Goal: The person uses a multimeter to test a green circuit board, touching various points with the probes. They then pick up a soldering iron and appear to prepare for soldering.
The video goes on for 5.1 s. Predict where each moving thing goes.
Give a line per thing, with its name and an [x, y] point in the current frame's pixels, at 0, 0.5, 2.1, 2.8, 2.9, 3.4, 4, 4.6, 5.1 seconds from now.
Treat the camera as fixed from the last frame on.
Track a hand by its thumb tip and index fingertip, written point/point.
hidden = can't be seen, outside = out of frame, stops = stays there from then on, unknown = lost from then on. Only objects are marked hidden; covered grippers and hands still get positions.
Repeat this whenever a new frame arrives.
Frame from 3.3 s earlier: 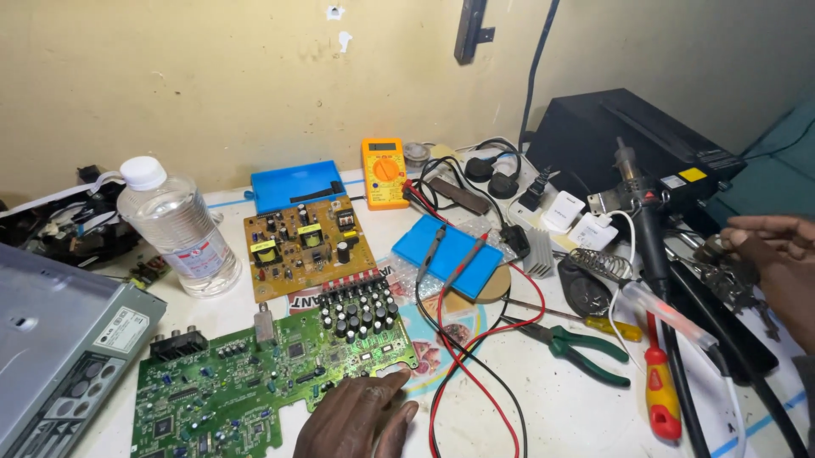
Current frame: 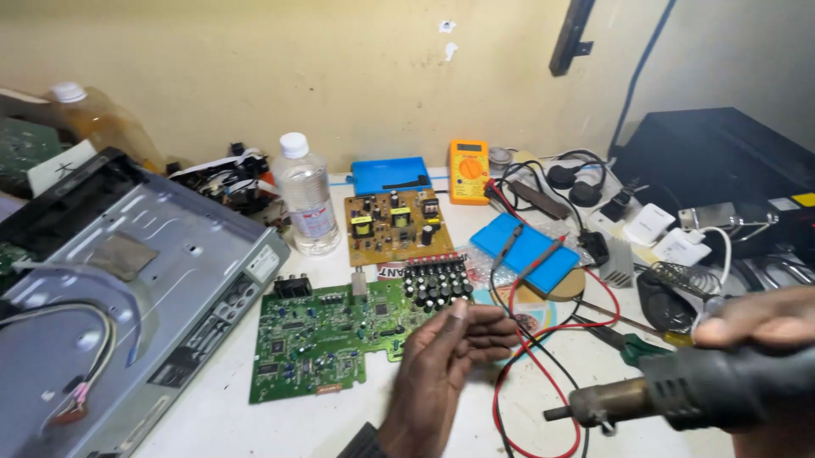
black hot air rework gun: [719, 385] [636, 313] [482, 207] [503, 191] [515, 188] [522, 199] [524, 197] [601, 166] [515, 186]
left hand: [460, 303]/[502, 314] [542, 388]/[519, 291] [512, 220]/[507, 211] [482, 225]/[463, 180] [449, 226]/[445, 200] [441, 288]/[456, 272] [437, 278]/[451, 267] [453, 261]/[454, 243] [514, 227]/[519, 201]
right hand: outside/[762, 330] [681, 334]/[599, 303] unknown

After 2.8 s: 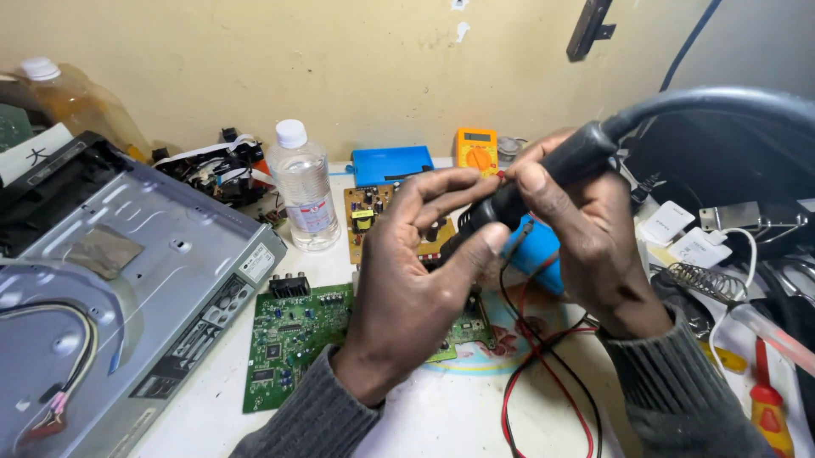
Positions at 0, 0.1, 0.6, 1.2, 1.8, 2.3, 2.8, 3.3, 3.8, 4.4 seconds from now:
black hot air rework gun: [522, 195] [534, 191] [546, 204] [544, 200] [637, 169] [538, 188] [528, 191] [521, 193] [533, 192] [517, 187]
green-handled needle-nose pliers: [651, 357] [651, 357] [651, 357] [651, 357] [651, 357] [647, 353] [643, 348] [634, 357] [640, 368] [631, 363]
left hand: [499, 236]/[478, 183] [459, 235]/[455, 203] [447, 300]/[463, 279] [443, 288]/[457, 272] [462, 271]/[462, 248] [534, 237]/[540, 207] [539, 223]/[534, 195] [535, 224]/[527, 198] [543, 232]/[533, 196] [523, 223]/[517, 197]
right hand: [530, 174]/[516, 177] [529, 156]/[515, 179] [530, 143]/[532, 200] [540, 129]/[539, 191] [627, 82]/[629, 151] [527, 198]/[487, 169] [651, 349]/[645, 338] [621, 373]/[622, 365] [668, 354]/[657, 336] [651, 322]/[649, 286]

